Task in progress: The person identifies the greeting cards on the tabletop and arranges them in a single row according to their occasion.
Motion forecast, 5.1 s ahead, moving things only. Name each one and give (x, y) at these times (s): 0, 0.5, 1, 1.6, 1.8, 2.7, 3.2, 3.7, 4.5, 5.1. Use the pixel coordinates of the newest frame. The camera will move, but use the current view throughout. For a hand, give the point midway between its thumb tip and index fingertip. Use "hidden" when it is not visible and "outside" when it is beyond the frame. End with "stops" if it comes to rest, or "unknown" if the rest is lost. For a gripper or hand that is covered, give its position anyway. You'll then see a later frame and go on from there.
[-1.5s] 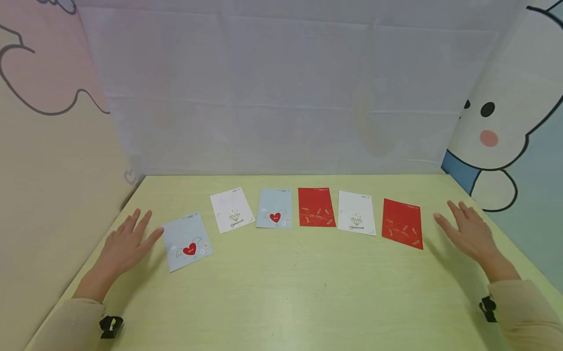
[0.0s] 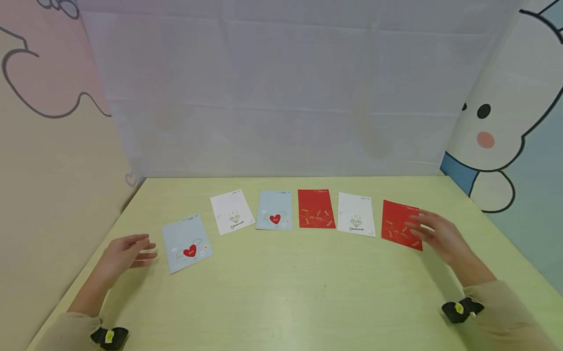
left hand: (147, 238) (151, 246) (156, 248) (157, 248) (157, 249) (160, 250) (162, 248) (164, 247) (163, 244) (168, 244)
right hand: (417, 211) (375, 211) (332, 215) (290, 227) (280, 229) (232, 231) (215, 237) (211, 240) stops

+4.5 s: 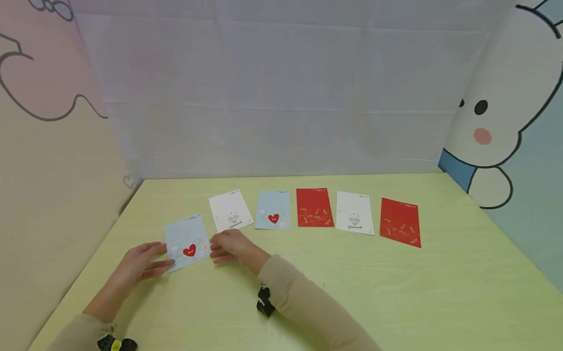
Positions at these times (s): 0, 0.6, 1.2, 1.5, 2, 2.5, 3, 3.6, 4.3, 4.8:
light blue card with red heart: (187, 243) (187, 241) (189, 237) (194, 239) (203, 248) (202, 259) (191, 269) (176, 274) (170, 277) (171, 276)
left hand: (162, 246) (167, 246) (169, 245) (173, 246) (180, 249) (179, 256) (170, 262) (155, 267) (152, 271) (152, 273)
right hand: (209, 242) (209, 242) (211, 242) (216, 243) (224, 240) (224, 249) (214, 258) (201, 264) (195, 268) (194, 267)

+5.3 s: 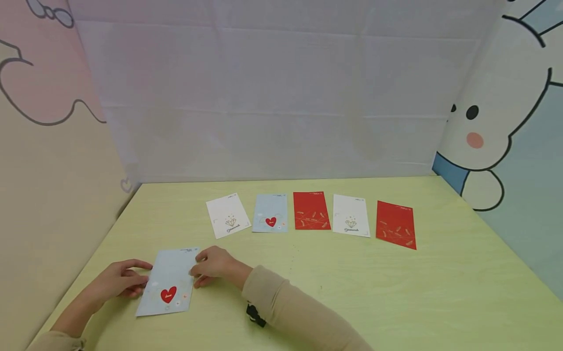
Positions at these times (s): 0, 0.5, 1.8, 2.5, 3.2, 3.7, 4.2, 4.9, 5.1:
left hand: (149, 275) (150, 275) (190, 246) (225, 243) (237, 234) (246, 224) (248, 217) (252, 214) (253, 214)
right hand: (190, 269) (192, 268) (242, 245) (269, 237) (287, 224) (294, 217) (291, 211) (288, 212) (287, 213)

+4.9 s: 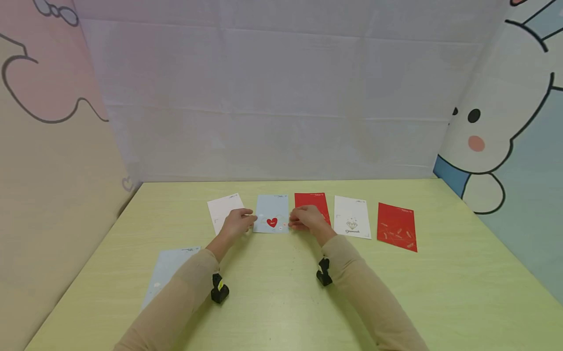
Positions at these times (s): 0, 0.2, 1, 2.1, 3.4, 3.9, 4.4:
light blue card with red heart: (272, 214) (272, 214) (273, 214) (275, 211) (268, 223) (263, 231) (256, 239)
left hand: (253, 214) (254, 215) (255, 214) (258, 213) (248, 227) (241, 232) (234, 239)
right hand: (289, 213) (288, 213) (289, 213) (287, 214) (285, 221) (281, 229) (275, 237)

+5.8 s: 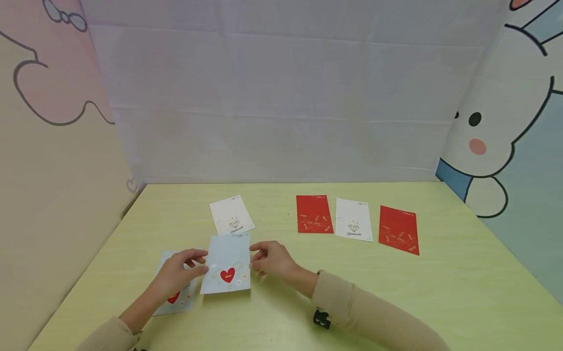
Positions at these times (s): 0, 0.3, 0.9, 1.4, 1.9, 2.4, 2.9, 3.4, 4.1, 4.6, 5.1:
light blue card with red heart: (228, 263) (226, 266) (226, 272) (223, 274) (223, 276) stops
left hand: (207, 261) (206, 265) (207, 274) (204, 271) (206, 273) (205, 274) (205, 273) (207, 267) (208, 231) (208, 224) (209, 223)
right hand: (248, 258) (245, 261) (245, 265) (243, 268) (240, 270) (237, 271) (236, 272) (238, 265) (259, 239) (271, 225) (270, 215)

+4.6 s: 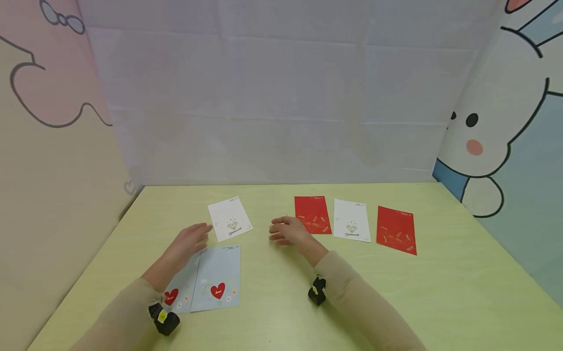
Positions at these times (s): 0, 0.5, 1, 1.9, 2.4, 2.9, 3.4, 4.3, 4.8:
white card with gold diamond: (230, 218) (230, 218) (230, 218) (231, 219) (232, 218) (233, 217) (231, 217) (242, 222) (258, 229)
left hand: (206, 225) (208, 224) (208, 223) (207, 222) (208, 223) (209, 223) (211, 224) (220, 222) (237, 228)
right hand: (270, 226) (268, 216) (258, 218) (250, 222) (251, 223) (247, 224) (246, 225) (261, 230) (276, 232)

